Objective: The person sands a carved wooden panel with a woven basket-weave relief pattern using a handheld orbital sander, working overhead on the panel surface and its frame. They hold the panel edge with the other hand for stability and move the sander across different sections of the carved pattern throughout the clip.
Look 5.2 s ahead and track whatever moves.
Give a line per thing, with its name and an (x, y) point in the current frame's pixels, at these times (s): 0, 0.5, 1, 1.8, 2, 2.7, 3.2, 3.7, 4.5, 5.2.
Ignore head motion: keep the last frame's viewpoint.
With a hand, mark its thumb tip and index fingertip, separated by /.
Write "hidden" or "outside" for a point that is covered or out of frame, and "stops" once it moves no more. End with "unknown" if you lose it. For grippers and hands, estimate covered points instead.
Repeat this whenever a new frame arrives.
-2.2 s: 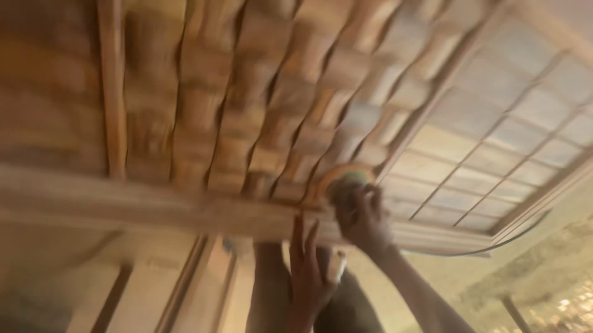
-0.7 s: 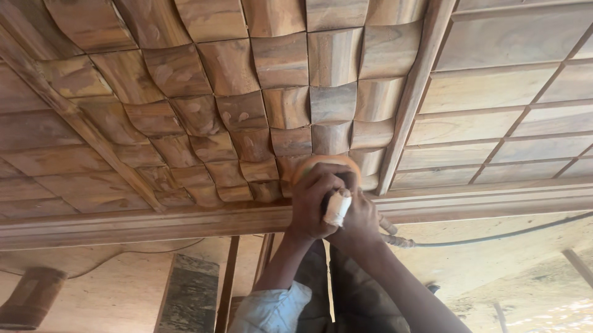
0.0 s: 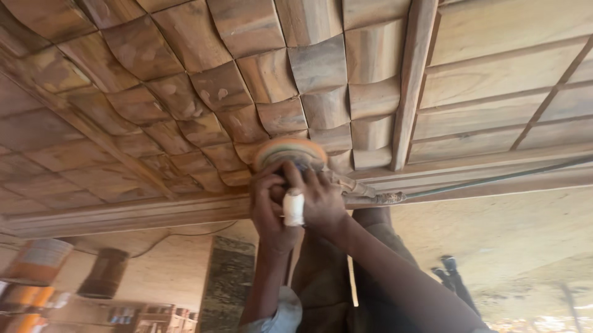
orbital sander with orange disc: (292, 164) (318, 142) (302, 150) (312, 146) (313, 146) (281, 124) (344, 150) (352, 150) (346, 151) (311, 153)
left hand: (302, 188)/(286, 177) (357, 178)/(339, 172) (329, 178)/(312, 175) (336, 184)/(318, 175) (338, 186)/(320, 174) (266, 134)/(275, 127) (350, 170)/(354, 159) (355, 174)/(356, 158) (349, 168)/(348, 162) (305, 168)/(308, 164)
right hand: (279, 192)/(289, 170) (306, 170)/(326, 146) (283, 175)/(297, 159) (295, 168)/(307, 161) (294, 167)/(307, 161) (263, 157)/(271, 124) (332, 173)/(349, 148) (328, 174)/(352, 156) (324, 179)/(345, 156) (304, 187)/(309, 164)

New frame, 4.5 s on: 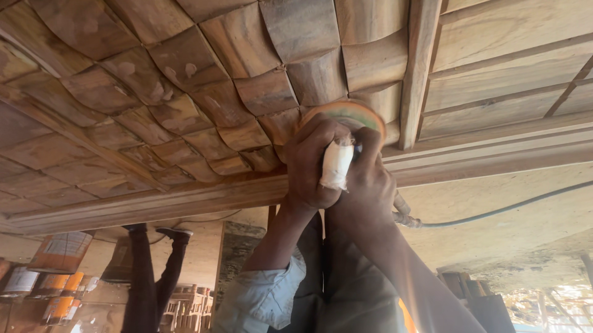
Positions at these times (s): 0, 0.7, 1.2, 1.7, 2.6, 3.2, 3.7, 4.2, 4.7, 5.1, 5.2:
orbital sander with orange disc: (343, 128) (304, 132) (355, 121) (360, 118) (326, 132) (336, 132) (292, 137) (319, 108) (323, 113) (309, 124) (311, 121)
left hand: (345, 148)/(345, 140) (294, 151)/(300, 146) (359, 144)/(360, 132) (385, 138)/(380, 128) (330, 141)/(329, 133) (332, 139)/(336, 131) (289, 153)/(294, 148) (356, 151)/(340, 140) (356, 172)/(348, 153) (346, 183)/(342, 169) (344, 182)/(340, 167)
right hand: (322, 161)/(344, 134) (300, 171)/(303, 145) (340, 165)/(362, 128) (350, 167)/(371, 126) (316, 167)/(333, 133) (318, 163)/(335, 134) (290, 161)/(296, 147) (299, 144)/(310, 130) (284, 153)/(313, 141) (245, 159)/(285, 152) (244, 157)/(286, 151)

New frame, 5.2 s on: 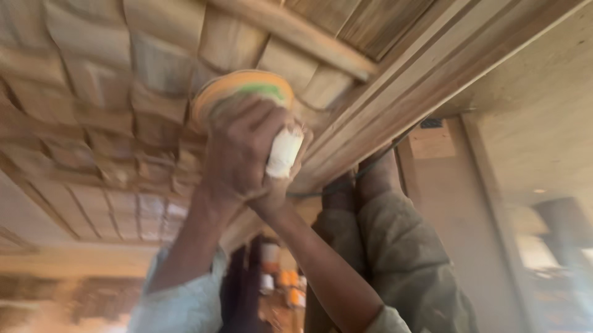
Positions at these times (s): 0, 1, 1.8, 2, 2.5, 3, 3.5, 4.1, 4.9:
orbital sander with orange disc: (246, 103) (244, 101) (244, 98) (245, 99) (249, 97) (249, 103) (251, 104) (251, 107) (264, 104)
left hand: (300, 143)/(286, 131) (284, 128)/(270, 112) (285, 121)/(270, 116) (287, 119)/(272, 113) (291, 125)/(275, 117) (298, 120)/(281, 118) (304, 124)/(284, 120) (310, 122)/(293, 121) (338, 106)/(316, 110)
right hand: (226, 162)/(263, 138) (217, 152)/(260, 117) (219, 149)/(270, 114) (220, 146)/(269, 115) (226, 152)/(274, 120) (229, 160)/(269, 129) (233, 164)/(258, 137) (250, 162)/(261, 137) (282, 152)/(268, 139)

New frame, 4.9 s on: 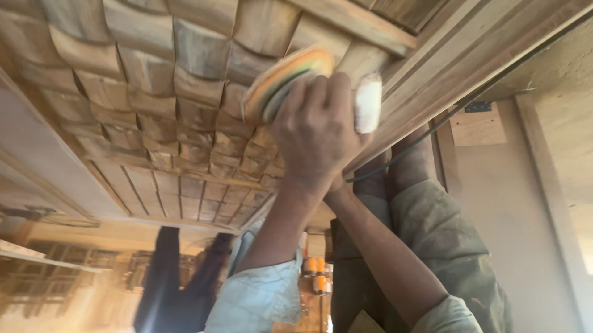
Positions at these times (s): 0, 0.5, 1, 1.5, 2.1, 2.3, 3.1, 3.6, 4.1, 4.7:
orbital sander with orange disc: (292, 90) (300, 82) (287, 57) (305, 101) (290, 64) (281, 66) outside (288, 37) (280, 122) (312, 100)
left hand: (367, 88)/(343, 93) (364, 74)/(350, 82) (262, 50)/(255, 33) (314, 121)/(281, 104) (290, 76)/(286, 97) (276, 67)/(283, 93) outside/(303, 34) (259, 70)/(251, 89) (255, 139)/(268, 125) (293, 120)/(313, 105)
right hand: (310, 138)/(296, 126) (317, 134)/(307, 124) (270, 113)/(286, 81) (319, 130)/(290, 120) (342, 88)/(311, 57) (336, 86)/(303, 67) outside (404, 19)/outside (352, 139)/(313, 103) (359, 153)/(334, 107)

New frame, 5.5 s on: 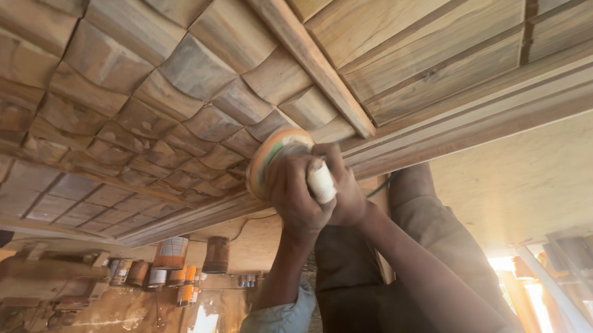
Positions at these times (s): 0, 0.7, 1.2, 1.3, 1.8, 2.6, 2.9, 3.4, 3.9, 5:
orbital sander with orange disc: (285, 160) (287, 161) (287, 162) (288, 161) (267, 162) (294, 123) (259, 140) (260, 125) (266, 156) (267, 162)
left hand: (324, 165)/(316, 163) (336, 159)/(321, 154) (337, 156)/(322, 155) (336, 152)/(324, 155) (299, 175)/(279, 164) (344, 150)/(320, 129) (275, 160)/(263, 140) (260, 156)/(219, 148) (244, 174)/(236, 161) (243, 179)/(260, 166)
right hand: (297, 199)/(302, 164) (303, 192)/(310, 152) (303, 194)/(309, 152) (304, 196)/(312, 149) (279, 199)/(277, 162) (304, 168)/(274, 150) (284, 167)/(259, 150) (301, 113)/(275, 101) (317, 168)/(291, 135) (304, 196)/(279, 161)

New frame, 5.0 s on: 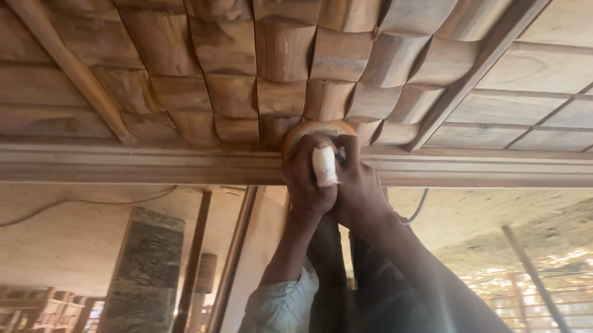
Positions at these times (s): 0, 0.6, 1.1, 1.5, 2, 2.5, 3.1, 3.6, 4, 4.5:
orbital sander with orange disc: (322, 145) (312, 149) (311, 155) (367, 111) outside outside (324, 148) (305, 147) (316, 150) (317, 153)
left hand: (326, 151)/(328, 146) (307, 157)/(308, 157) (296, 163)/(299, 160) (398, 131)/(384, 135) unknown
right hand: (319, 192)/(317, 148) (304, 192)/(294, 156) (298, 191)/(289, 157) (350, 157)/(362, 127) outside (366, 57)/outside (322, 183)/(325, 145) (301, 191)/(294, 152) (300, 190)/(299, 152) (295, 196)/(302, 153)

